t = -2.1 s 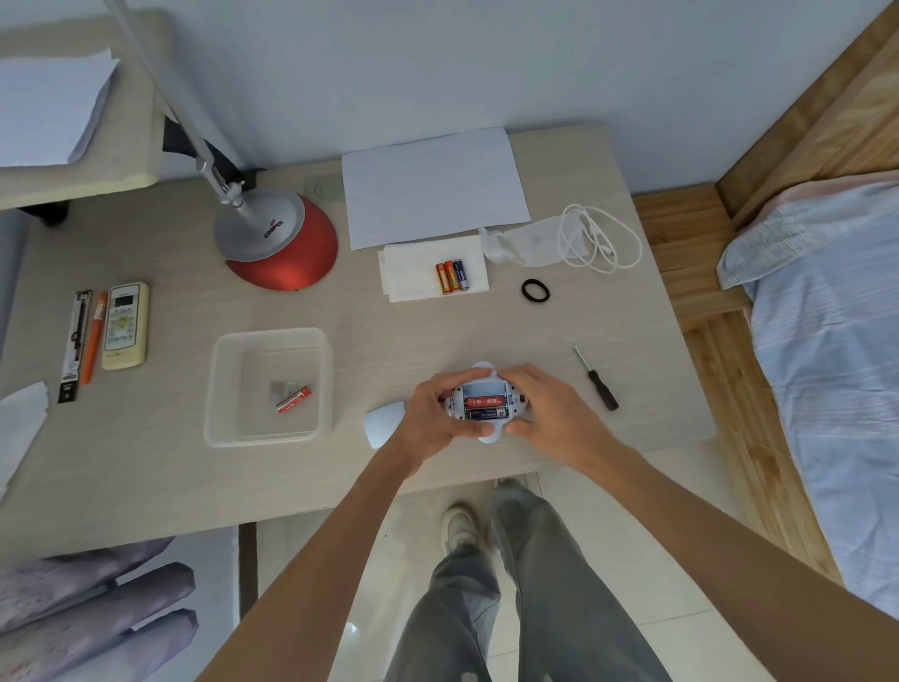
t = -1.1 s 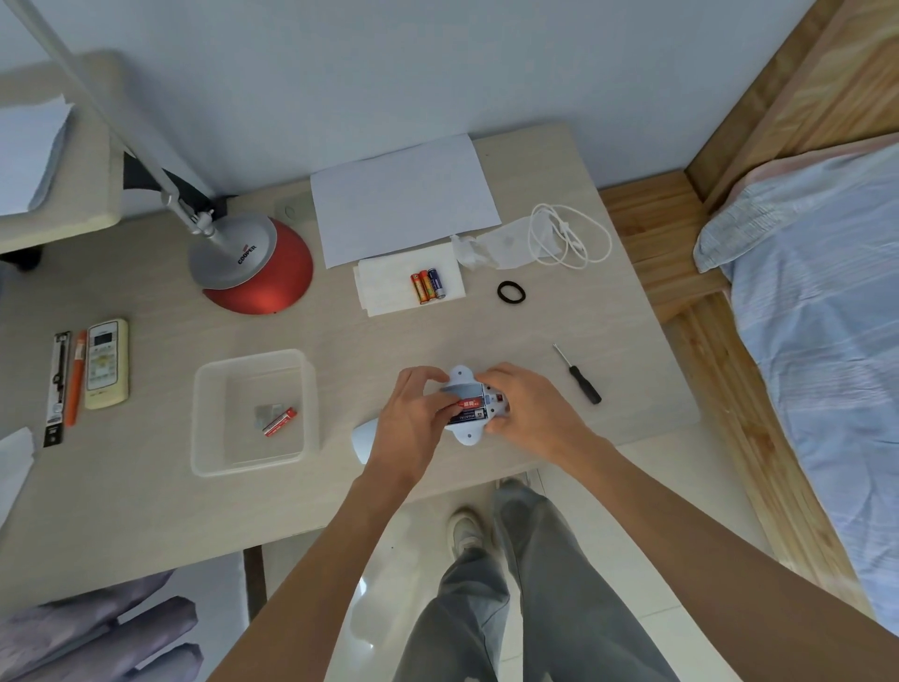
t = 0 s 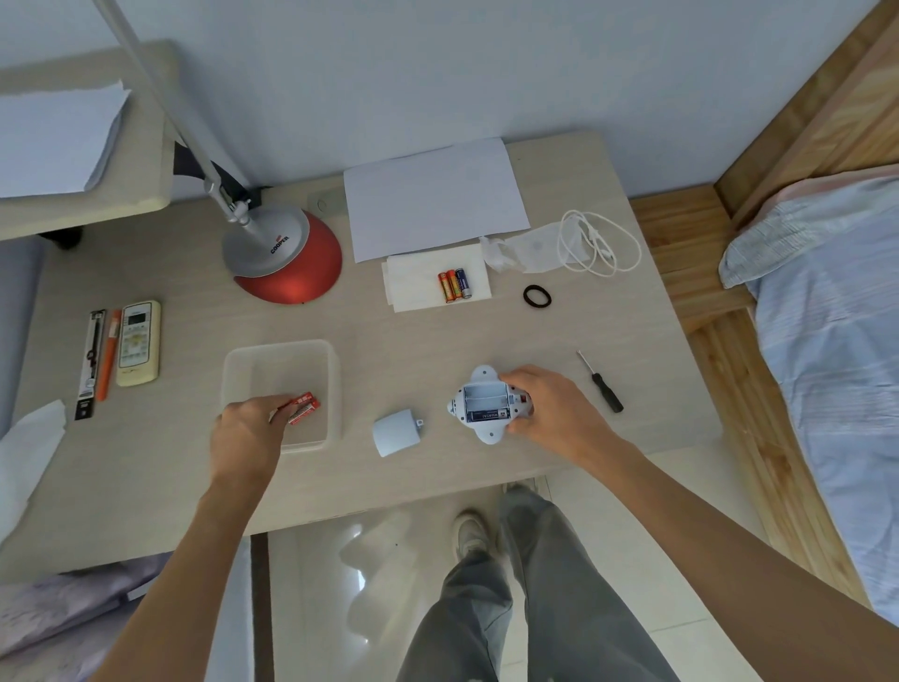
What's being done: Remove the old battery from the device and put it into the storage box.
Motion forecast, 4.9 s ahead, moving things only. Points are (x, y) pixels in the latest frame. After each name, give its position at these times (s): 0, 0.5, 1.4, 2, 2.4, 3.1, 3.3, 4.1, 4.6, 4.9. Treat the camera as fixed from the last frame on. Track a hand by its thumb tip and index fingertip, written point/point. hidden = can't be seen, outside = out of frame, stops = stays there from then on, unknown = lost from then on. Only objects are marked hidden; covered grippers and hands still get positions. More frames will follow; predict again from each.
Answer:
dark blue battery: (486, 415) (488, 415) (489, 417) (490, 419) (495, 415) (489, 412) (489, 413) (296, 377) (283, 395) (282, 385)
left hand: (292, 403)/(294, 396) (355, 395)/(342, 370) (458, 429)/(505, 402) (468, 430)/(503, 406) (474, 427)/(504, 393) (499, 418)/(492, 381) (499, 419)/(485, 378) (303, 378)/(296, 366) (294, 396)/(293, 397) (303, 354)/(294, 343)

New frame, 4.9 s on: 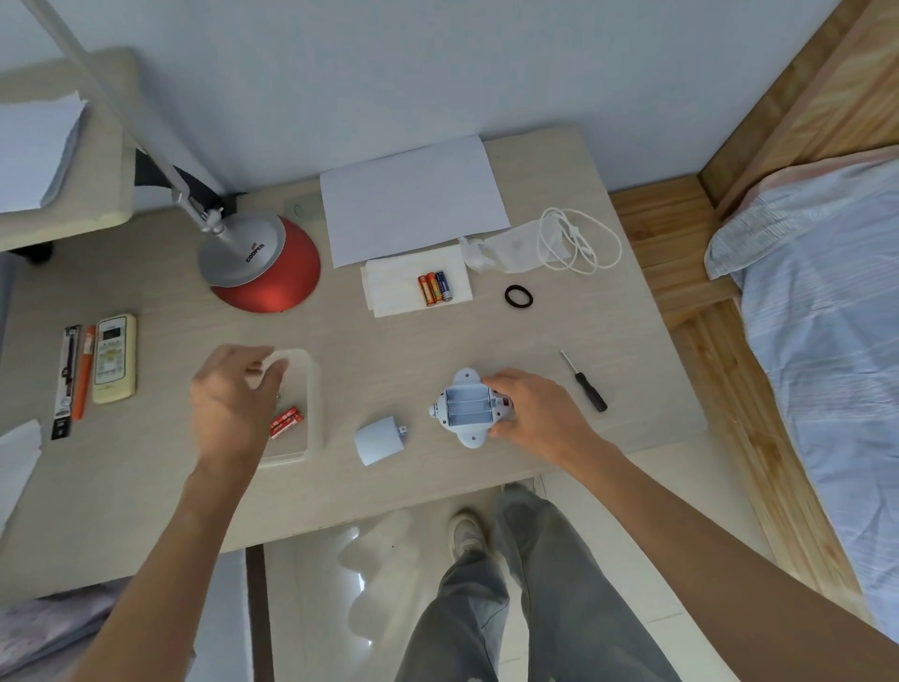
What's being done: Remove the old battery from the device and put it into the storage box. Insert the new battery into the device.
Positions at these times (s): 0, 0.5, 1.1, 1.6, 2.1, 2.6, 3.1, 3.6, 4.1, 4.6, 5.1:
dark blue battery: (259, 397) (250, 378) stops
orange and red battery: (426, 290) (426, 290) (419, 295) (432, 370) (467, 389) (476, 391) (470, 390) stops
orange and red battery: (434, 287) (434, 287) (434, 287) (434, 287) (434, 287) (434, 287) (434, 287) (434, 287) (434, 287) (432, 289) (415, 349)
left hand: (281, 365)/(271, 354) (430, 320)/(405, 281) (427, 312)/(411, 289) (433, 396)/(433, 366) (466, 392)/(471, 385) (468, 392)/(478, 381) (490, 395)/(470, 369) (486, 398)/(472, 379) (439, 326)/(414, 308) (439, 306)/(426, 279) (426, 379)/(411, 344)

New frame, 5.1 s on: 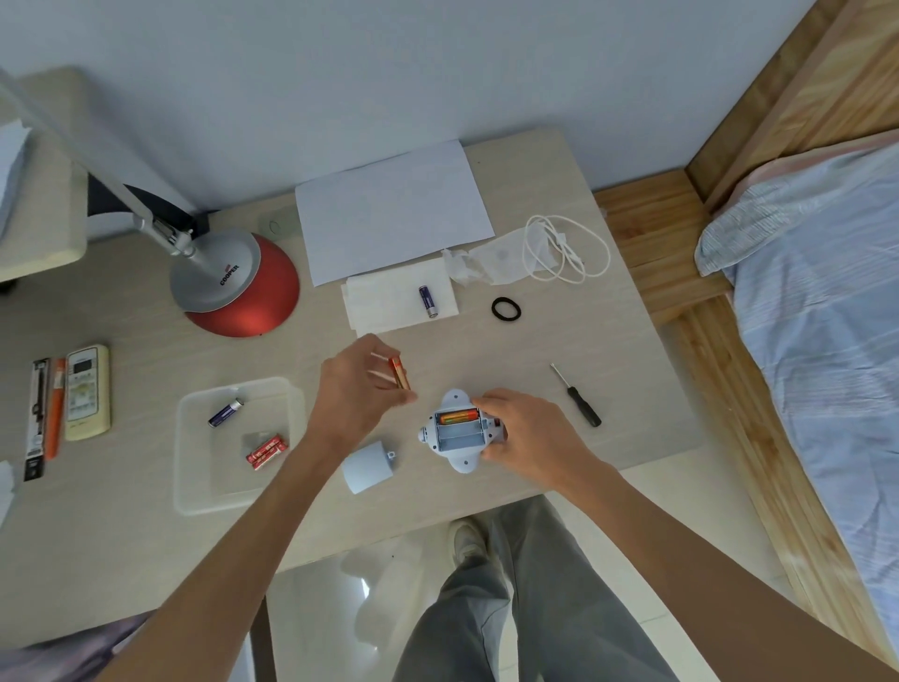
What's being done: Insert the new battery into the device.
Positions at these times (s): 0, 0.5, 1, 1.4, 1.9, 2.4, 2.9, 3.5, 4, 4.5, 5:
orange and red battery: (399, 373) (448, 430) (445, 443) (452, 442) (462, 432) (437, 417) (437, 428) (456, 429) stops
left hand: (411, 403)/(395, 367) (441, 437)/(443, 419) (445, 451)/(444, 427) (449, 447)/(450, 427) (476, 436)/(474, 413) (447, 422)/(448, 404) (433, 429)/(433, 414) (442, 434)/(443, 419) (444, 436)/(451, 429) (429, 370)/(417, 344) (443, 315)/(423, 292)

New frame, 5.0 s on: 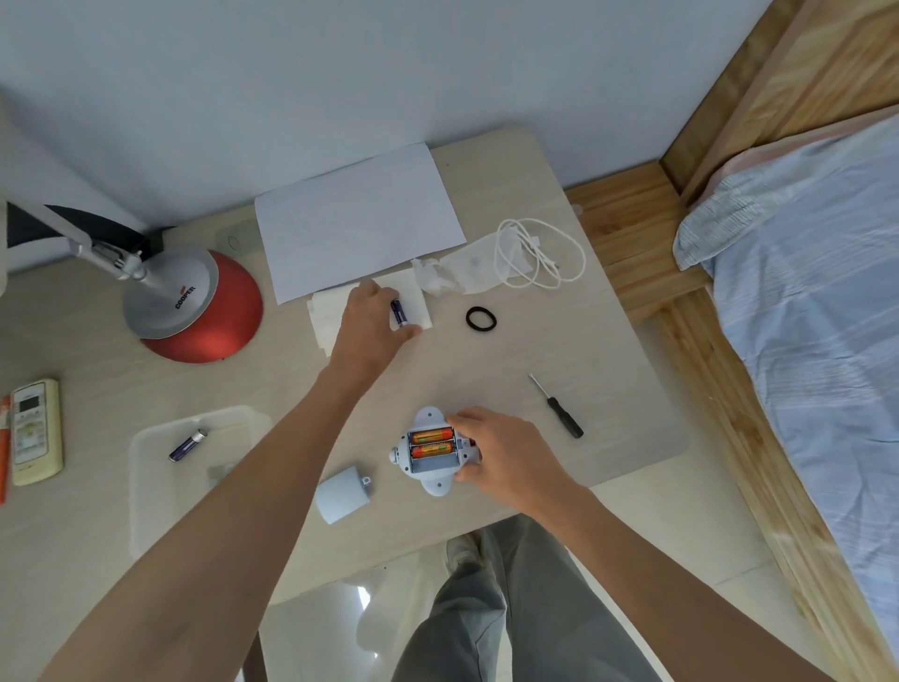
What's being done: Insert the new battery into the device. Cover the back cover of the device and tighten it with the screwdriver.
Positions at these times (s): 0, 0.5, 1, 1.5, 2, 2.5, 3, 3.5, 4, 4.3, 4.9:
dark blue battery: (399, 312) (387, 386) (412, 467) (429, 457) (433, 462) (435, 462) (437, 463) (431, 471) stops
left hand: (417, 327)/(395, 304) (376, 394)/(389, 386) (419, 464)/(418, 458) (451, 459)/(440, 452) (444, 459)/(444, 459) (443, 457)/(449, 459) (442, 458)/(422, 399) (455, 457)/(433, 419) (451, 461)/(429, 416) (405, 474)/(369, 414) (362, 508)/(343, 470)
right hand: (455, 459)/(445, 418) (454, 460)/(445, 421) (453, 462)/(443, 425) (452, 459)/(448, 429) (454, 464)/(443, 433) (453, 468)/(446, 440) (450, 466)/(441, 428) (454, 466)/(447, 440) (454, 466)/(446, 436) (452, 463)/(439, 429) (451, 464)/(438, 432)

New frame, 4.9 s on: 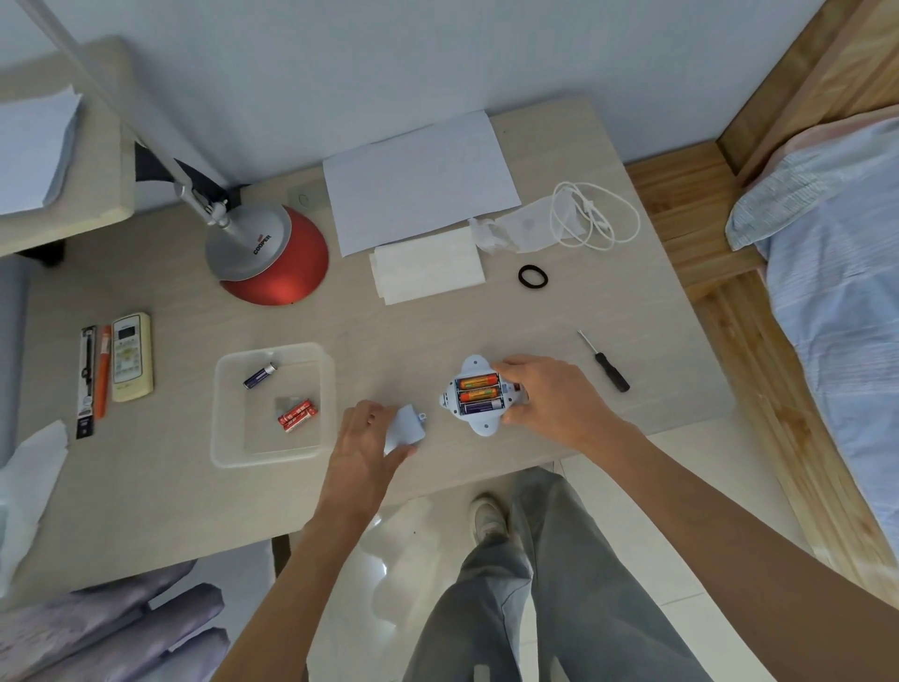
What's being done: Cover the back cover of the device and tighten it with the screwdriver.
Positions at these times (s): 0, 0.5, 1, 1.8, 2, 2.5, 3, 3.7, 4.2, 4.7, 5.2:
light blue battery cover: (403, 427) (480, 370) (485, 383) (475, 390) stops
small black screwdriver: (608, 368) (608, 368) (608, 368) (608, 368) (608, 368) (608, 368) (608, 368) (599, 362) (551, 345) (524, 372) (518, 366)
left hand: (412, 445)/(396, 410) (494, 396)/(478, 354) (494, 410)/(486, 364) (481, 419)/(470, 372) (483, 420)/(470, 373) (485, 419)/(476, 378) (486, 420)/(473, 377) (490, 414)/(466, 373) (488, 412)/(465, 370) (484, 414)/(463, 371) (491, 409)/(467, 369)
right hand: (499, 408)/(488, 378) (504, 410)/(498, 387) (502, 409)/(499, 389) (500, 416)/(488, 385) (501, 417)/(493, 393) (482, 379)/(482, 384) (486, 382)/(480, 379) (596, 362)/(607, 363) (543, 351)/(542, 354) (516, 376)/(517, 379) (516, 364)/(524, 366)

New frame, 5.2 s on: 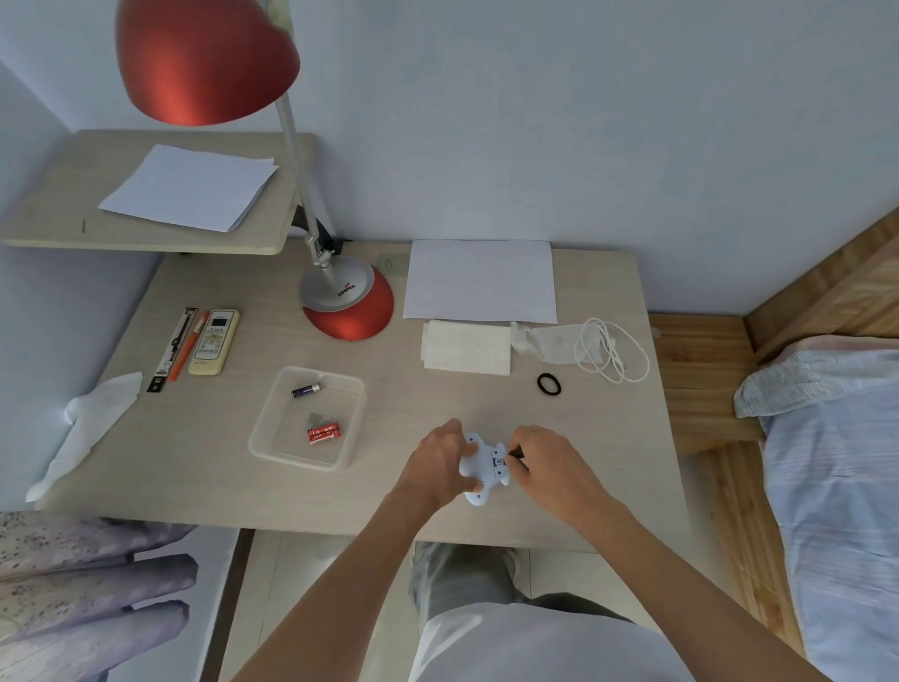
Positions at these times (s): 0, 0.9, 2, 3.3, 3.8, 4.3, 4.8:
small black screwdriver: (514, 453) (540, 453) (534, 453) (540, 455) (530, 455) (526, 458) (579, 472)
right hand: (514, 451)/(520, 455) (525, 447)/(550, 455) (523, 453)/(536, 451) (526, 452)/(546, 460) (519, 454)/(534, 454) (530, 463)/(528, 459) (577, 469)/(580, 478)

